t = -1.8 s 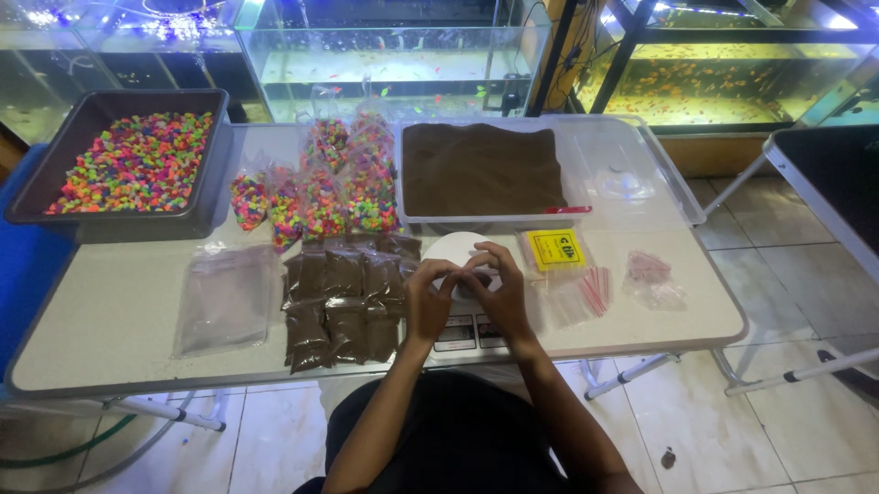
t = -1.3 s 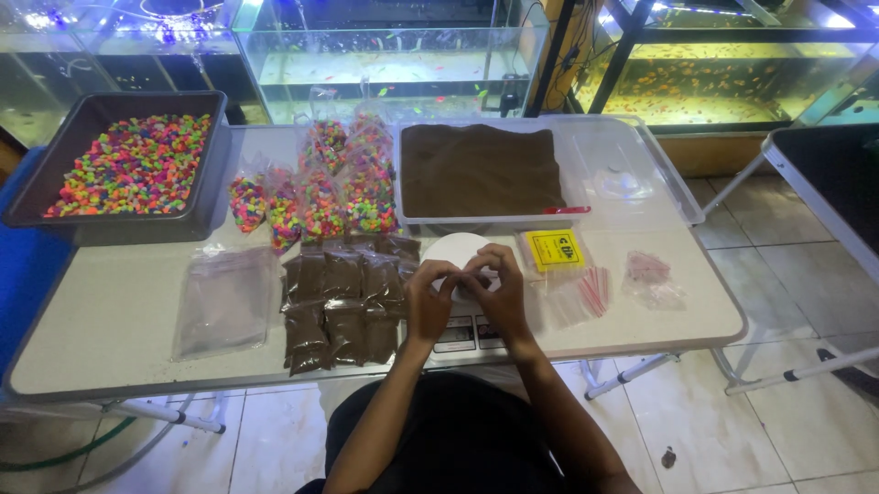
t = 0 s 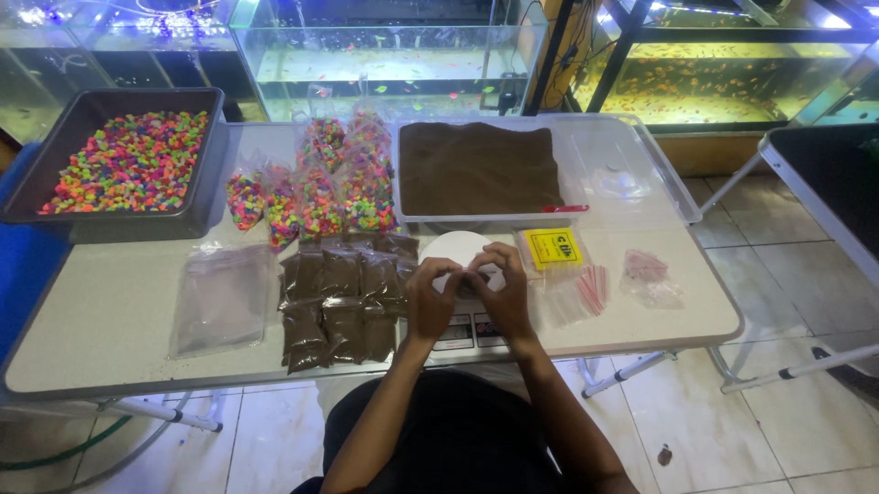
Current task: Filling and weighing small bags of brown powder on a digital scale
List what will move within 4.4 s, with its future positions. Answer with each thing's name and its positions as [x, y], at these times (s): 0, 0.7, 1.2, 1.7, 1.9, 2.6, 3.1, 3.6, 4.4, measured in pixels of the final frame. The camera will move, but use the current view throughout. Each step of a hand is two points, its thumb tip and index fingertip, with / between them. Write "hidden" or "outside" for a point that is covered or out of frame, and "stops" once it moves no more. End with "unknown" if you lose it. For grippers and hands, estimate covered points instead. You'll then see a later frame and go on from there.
small clear zip bag of brown powder: [466, 283] [466, 285] [470, 287] [472, 288] [473, 288] [473, 297] [476, 287] [478, 263] [470, 258]
left hand: [463, 269]/[460, 270] [464, 268]/[463, 273] [465, 272]/[462, 277] [465, 271]/[463, 277] [460, 270]/[460, 275] [452, 278]/[454, 283] [470, 281]/[454, 257] [477, 284]/[443, 244] [470, 286]/[462, 247]
right hand: [465, 272]/[484, 252] [462, 273]/[473, 267] [470, 278]/[482, 270] [473, 277]/[488, 272] [476, 279]/[491, 272] [484, 286]/[499, 286] [468, 293]/[481, 275] [476, 283]/[493, 271] [472, 275]/[478, 252]

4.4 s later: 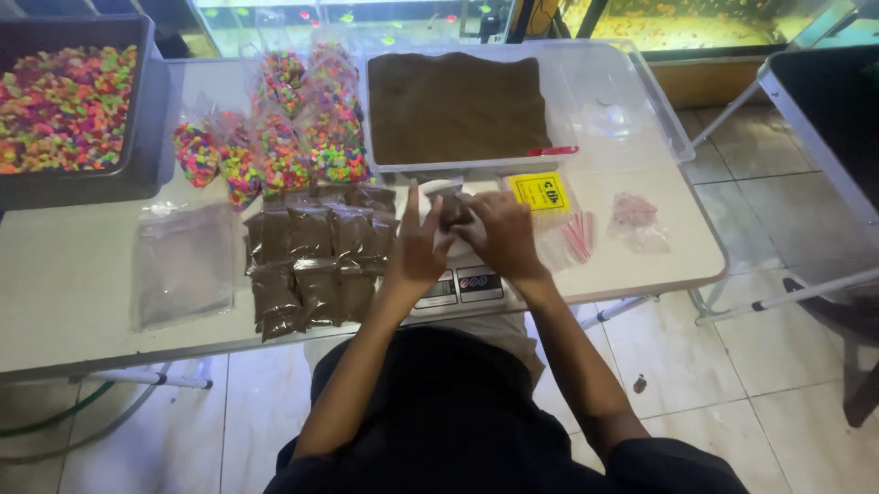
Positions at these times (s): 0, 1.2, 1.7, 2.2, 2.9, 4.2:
small clear zip bag of brown powder: [450, 209] [454, 206] [454, 206] [461, 179] [476, 135] [501, 102]
left hand: [452, 238]/[441, 197] [304, 282]/[292, 241] [367, 258]/[363, 225] [431, 167]/[449, 149] [483, 104]/[463, 121] [450, 88]/[438, 97]
right hand: [453, 227]/[458, 201] [580, 277]/[601, 241] [510, 239]/[535, 220] [468, 186]/[471, 159] [484, 139]/[475, 126] [486, 120]/[496, 89]

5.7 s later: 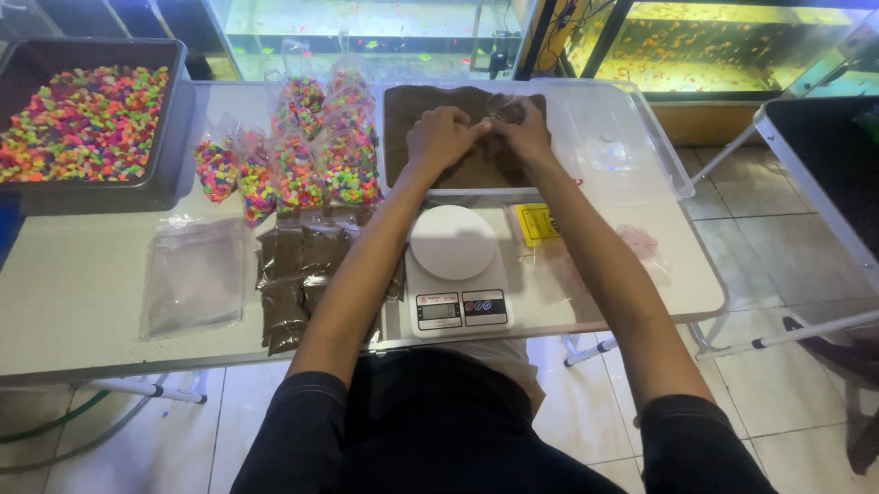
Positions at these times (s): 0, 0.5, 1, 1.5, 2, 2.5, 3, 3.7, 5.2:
small clear zip bag of brown powder: [505, 114] [466, 113] [473, 115] [474, 117] [466, 118] [463, 114] [486, 113] [514, 123] [502, 134]
left hand: [484, 124]/[468, 122] [456, 93]/[456, 90] [459, 96]/[467, 88] [481, 115]/[478, 109] [476, 133]/[468, 114] [464, 114]/[462, 96] [492, 109]/[483, 98] [478, 219]/[482, 201] [489, 165]/[472, 136]
right hand: [480, 123]/[498, 103] [462, 129]/[472, 103] [457, 129]/[463, 98] [467, 142]/[468, 121] [462, 165]/[475, 133] [507, 131]/[508, 131] [465, 143]/[498, 85] [490, 133]/[501, 111] [475, 146]/[491, 122]

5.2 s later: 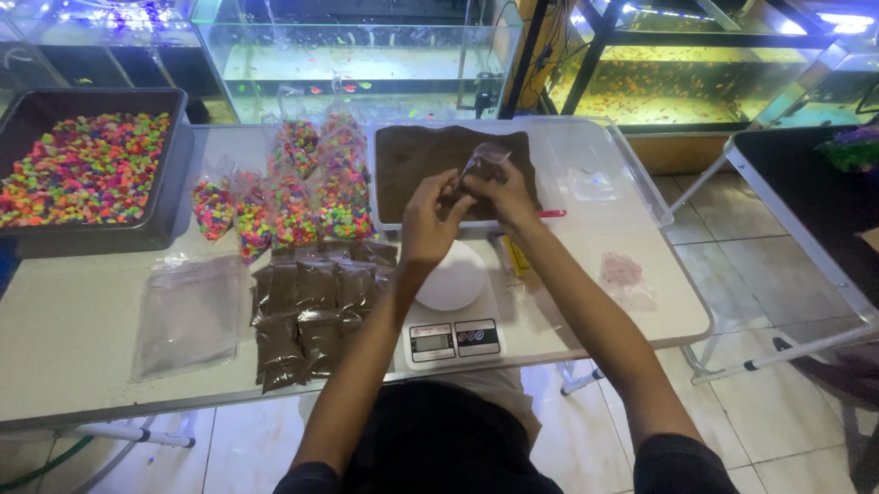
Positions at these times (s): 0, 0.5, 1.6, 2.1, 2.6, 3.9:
small clear zip bag of brown powder: [483, 169] [460, 233] [441, 277] [440, 277] [439, 270] [441, 265]
left hand: [472, 199]/[455, 171] [446, 211]/[451, 210] [436, 265]/[434, 264] [435, 263]/[435, 266] [427, 254]/[425, 259] [456, 305]/[457, 269]
right hand: [459, 180]/[474, 158] [453, 255]/[466, 227] [450, 263]/[454, 250] [432, 263]/[444, 246] [456, 253]/[482, 240] [525, 305]/[528, 309]

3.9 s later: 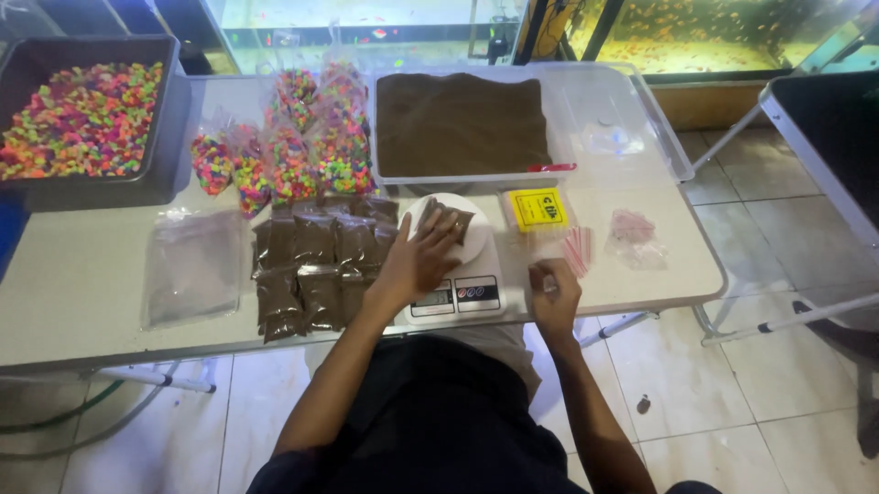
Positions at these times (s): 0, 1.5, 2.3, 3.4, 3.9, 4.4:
small clear zip bag of brown powder: [445, 222] [446, 225] [456, 247] [457, 262] [456, 262] [457, 269]
left hand: [461, 263]/[462, 227] [351, 277]/[353, 254] [445, 235]/[447, 236] [444, 237]/[452, 229] [438, 233]/[462, 234] [444, 251]/[445, 249]
right hand: [530, 264]/[533, 268] [511, 255]/[522, 256] [464, 239]/[461, 225] [451, 284]/[460, 245] [451, 282]/[463, 245] [439, 291]/[461, 253]

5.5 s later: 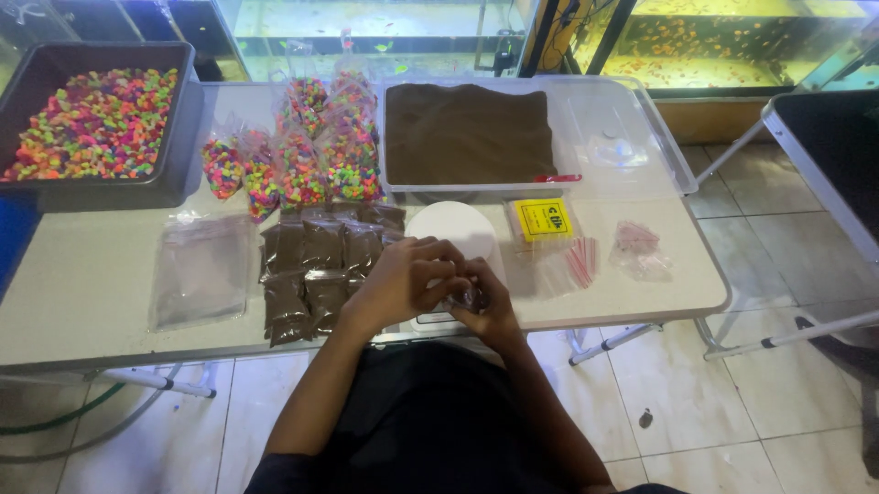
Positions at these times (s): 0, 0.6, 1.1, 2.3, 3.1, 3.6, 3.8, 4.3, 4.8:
small clear zip bag of brown powder: [464, 294] [482, 234] [511, 130] [510, 119] [449, 296] [456, 293] [454, 295] [448, 298] [449, 308]
left hand: [468, 283]/[448, 288] [450, 250]/[459, 236] [422, 262]/[427, 242] [418, 262]/[423, 245] [456, 301]/[446, 287] [451, 302]/[443, 267] [458, 303]/[448, 273] [448, 293]/[444, 277] [453, 296]/[452, 298]
right hand: [447, 301]/[457, 273] [463, 243]/[474, 234] [507, 140]/[512, 126] [499, 128]/[506, 111] [435, 315]/[447, 274] [434, 316]/[450, 287] [436, 318]/[456, 290] [434, 317]/[448, 290] [454, 303]/[460, 299]

